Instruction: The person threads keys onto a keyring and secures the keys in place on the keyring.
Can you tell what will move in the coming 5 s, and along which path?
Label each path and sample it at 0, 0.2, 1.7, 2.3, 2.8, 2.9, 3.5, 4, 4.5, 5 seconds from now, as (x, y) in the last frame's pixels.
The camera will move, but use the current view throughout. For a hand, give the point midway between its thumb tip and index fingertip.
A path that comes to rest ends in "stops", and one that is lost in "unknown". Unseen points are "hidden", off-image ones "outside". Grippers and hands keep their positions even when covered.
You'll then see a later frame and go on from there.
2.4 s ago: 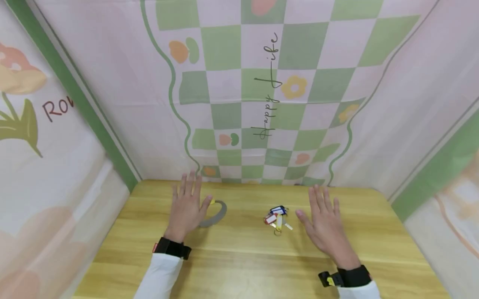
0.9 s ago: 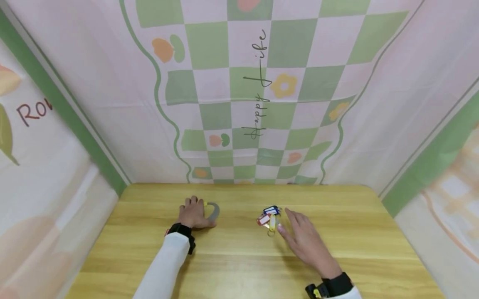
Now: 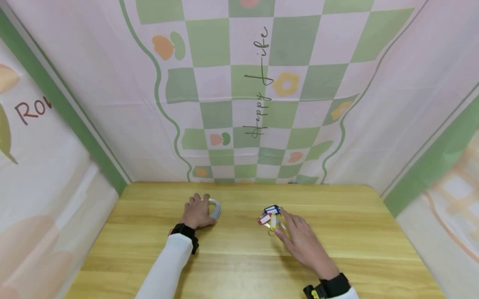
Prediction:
metal keyring plate with yellow handle: (207, 210) (207, 210) (215, 204) (217, 201) (217, 204) (217, 204) (221, 203) (224, 204) (227, 204) (229, 205)
key with yellow tag: (273, 223) (273, 223) (272, 220) (274, 219) (276, 217) (276, 216) (278, 216) (278, 214) (274, 213) (270, 211)
left hand: (222, 208) (223, 208) (229, 202) (231, 200) (231, 201) (231, 202) (234, 201) (239, 202) (242, 203) (244, 204)
right hand: (288, 220) (288, 219) (282, 234) (282, 230) (288, 213) (289, 212) (290, 209) (288, 206) (285, 203) (282, 203)

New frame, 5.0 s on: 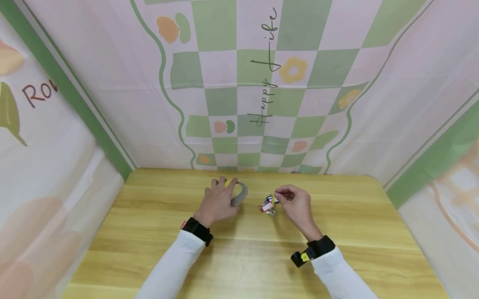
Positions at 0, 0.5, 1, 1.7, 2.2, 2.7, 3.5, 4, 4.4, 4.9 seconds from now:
metal keyring plate with yellow handle: (233, 194) (239, 195) (243, 197) (245, 199) stops
key with yellow tag: (273, 201) (268, 200) (264, 200) stops
left hand: (248, 193) (253, 194) (258, 197) (260, 199) (260, 201) stops
right hand: (285, 193) (281, 192) (277, 192) (273, 191) stops

